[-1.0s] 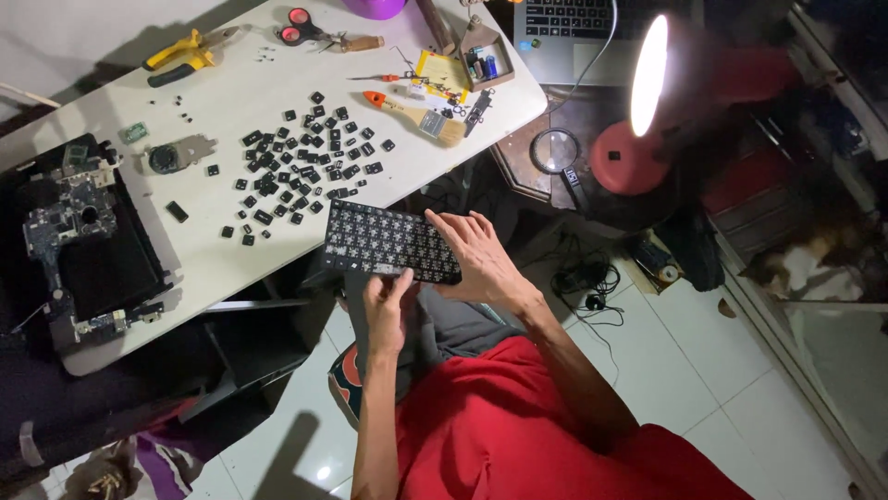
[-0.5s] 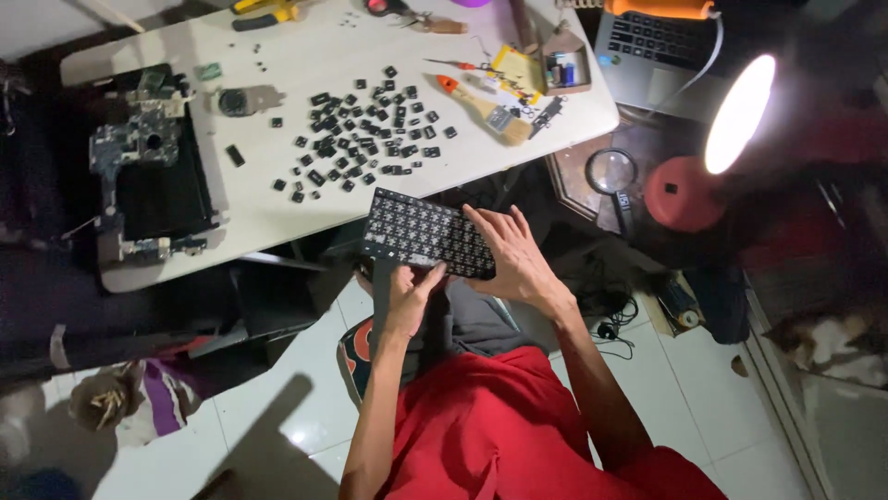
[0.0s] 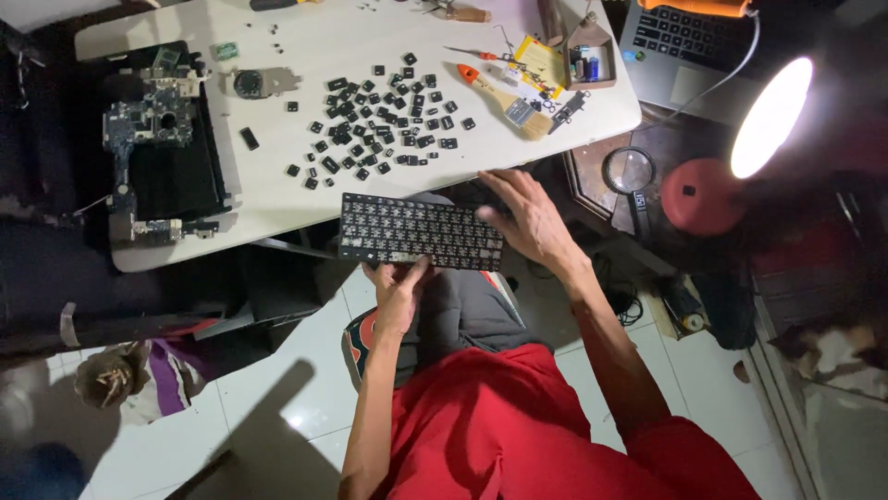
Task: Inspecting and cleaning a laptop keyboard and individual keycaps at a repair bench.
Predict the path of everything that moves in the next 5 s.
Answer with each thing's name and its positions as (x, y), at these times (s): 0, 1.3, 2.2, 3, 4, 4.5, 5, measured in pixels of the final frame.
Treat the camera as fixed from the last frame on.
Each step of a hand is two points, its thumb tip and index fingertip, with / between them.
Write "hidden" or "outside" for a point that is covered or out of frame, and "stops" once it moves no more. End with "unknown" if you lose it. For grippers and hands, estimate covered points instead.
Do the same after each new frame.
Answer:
black laptop keyboard without keycaps: (422, 232) (394, 221) (395, 221) (392, 220) (387, 216) (389, 213) (398, 219)
left hand: (429, 262)/(417, 251) (395, 244)/(382, 246) (396, 247)/(384, 242) (396, 245)/(382, 240) (394, 239)/(376, 236) (391, 238)/(380, 230) (393, 235)/(380, 225)
right hand: (473, 220)/(477, 173) (485, 187)/(475, 163) (485, 188)/(475, 163) (493, 184)/(474, 165) (475, 154)/(472, 147) (482, 153)/(482, 146) (497, 165)/(498, 159)

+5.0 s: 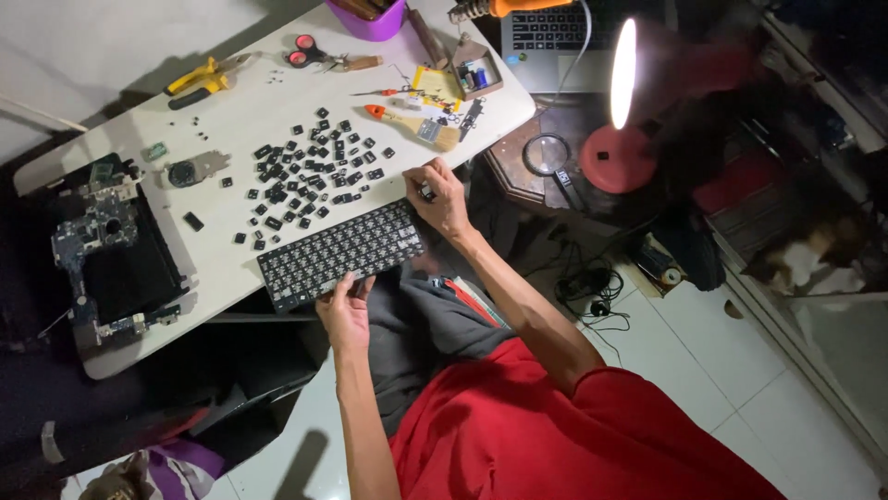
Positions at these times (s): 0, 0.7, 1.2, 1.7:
left hand: (347, 275)/(333, 270) (351, 269)/(345, 268) (357, 270)/(347, 268) (356, 275)/(360, 275)
right hand: (407, 180)/(405, 173) (421, 189)/(424, 184) (545, 182)/(544, 183) (719, 89)/(718, 90)

